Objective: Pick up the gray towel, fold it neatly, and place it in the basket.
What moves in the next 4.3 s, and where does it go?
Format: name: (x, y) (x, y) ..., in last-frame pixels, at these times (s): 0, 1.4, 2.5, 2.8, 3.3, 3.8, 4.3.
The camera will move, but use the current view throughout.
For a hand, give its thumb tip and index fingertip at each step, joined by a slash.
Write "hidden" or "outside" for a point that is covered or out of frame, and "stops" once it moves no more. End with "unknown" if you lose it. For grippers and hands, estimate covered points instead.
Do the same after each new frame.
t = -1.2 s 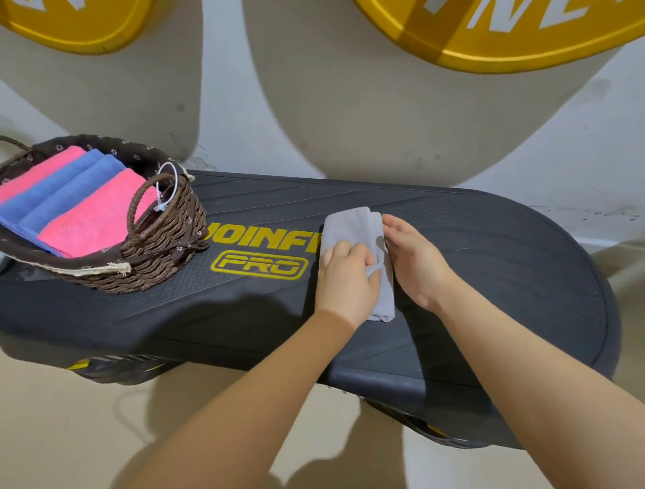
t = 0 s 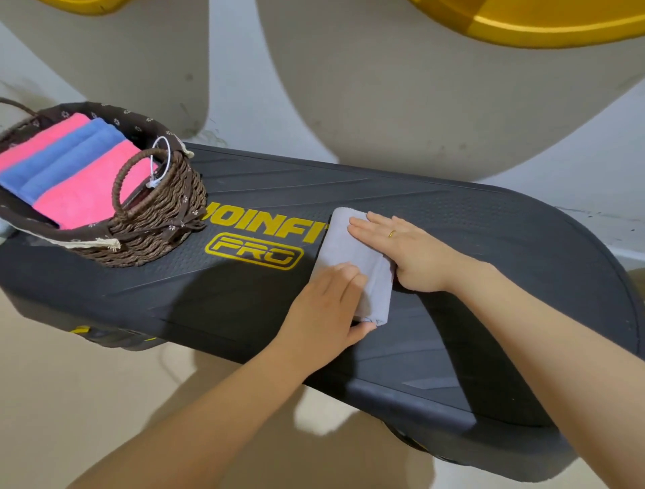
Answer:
gray towel: (356, 265) (206, 118) (122, 189) (99, 181) (127, 189) (118, 195) (111, 180)
left hand: (372, 319)/(359, 273) (197, 148)/(193, 100) (91, 217)/(80, 169) (87, 246)/(61, 181) (97, 220)/(96, 158) (95, 196)/(83, 160) (102, 210)/(79, 160)
right hand: (389, 260)/(350, 221) (199, 26)/(212, 44) (160, 158)/(153, 164) (115, 163)/(98, 141) (135, 164)/(122, 148) (139, 170)/(130, 159) (112, 192)/(117, 202)

